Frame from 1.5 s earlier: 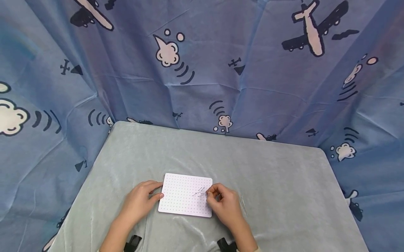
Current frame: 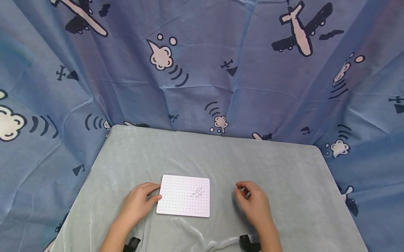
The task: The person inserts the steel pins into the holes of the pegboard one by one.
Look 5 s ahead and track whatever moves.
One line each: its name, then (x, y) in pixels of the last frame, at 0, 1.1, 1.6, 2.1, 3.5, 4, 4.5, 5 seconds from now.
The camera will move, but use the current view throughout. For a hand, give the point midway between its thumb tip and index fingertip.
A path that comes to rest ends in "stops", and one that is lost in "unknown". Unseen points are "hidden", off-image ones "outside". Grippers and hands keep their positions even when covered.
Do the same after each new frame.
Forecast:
thin steel pin: hidden hidden hidden (240, 200) (213, 195) (202, 198) stops
right hand: (242, 187) (247, 201) (247, 201) (250, 200) (221, 196) (211, 200) stops

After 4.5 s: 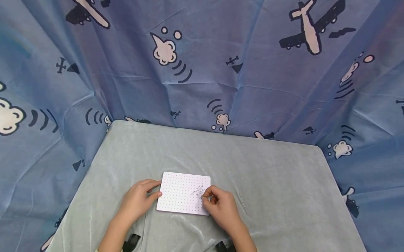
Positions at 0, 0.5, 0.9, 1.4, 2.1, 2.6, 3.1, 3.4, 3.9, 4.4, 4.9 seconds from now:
thin steel pin: hidden hidden hidden hidden hidden hidden hidden hidden hidden (246, 192) (233, 187)
right hand: (212, 199) (211, 199) (221, 195) (240, 191) (250, 200) (249, 201) (250, 203) (251, 203) (252, 203) (254, 193) (241, 188)

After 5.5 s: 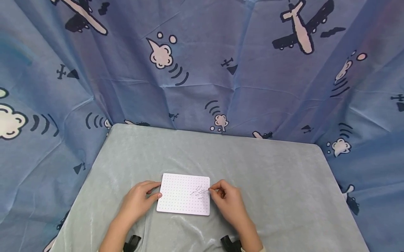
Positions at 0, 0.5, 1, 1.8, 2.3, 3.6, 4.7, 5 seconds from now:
thin steel pin: hidden hidden hidden hidden hidden hidden (236, 190) (221, 193)
right hand: (217, 190) (215, 192) (215, 193) (242, 187) (250, 196) (250, 199) (244, 192) (229, 195)

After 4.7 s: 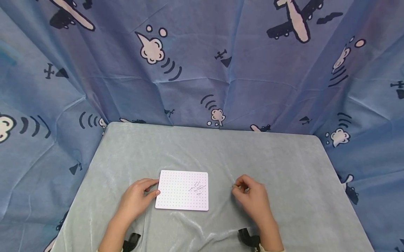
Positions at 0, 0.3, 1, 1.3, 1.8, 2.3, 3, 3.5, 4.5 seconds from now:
thin steel pin: (234, 185) (219, 189) (203, 193) stops
right hand: (241, 187) (227, 190) (212, 194) (211, 194) (211, 195) (223, 189) (241, 188) stops

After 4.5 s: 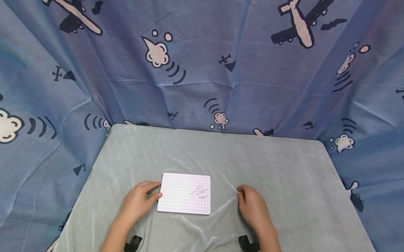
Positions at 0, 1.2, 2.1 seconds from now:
thin steel pin: (238, 193) (225, 185) (208, 192)
right hand: (244, 191) (232, 186) (218, 194)

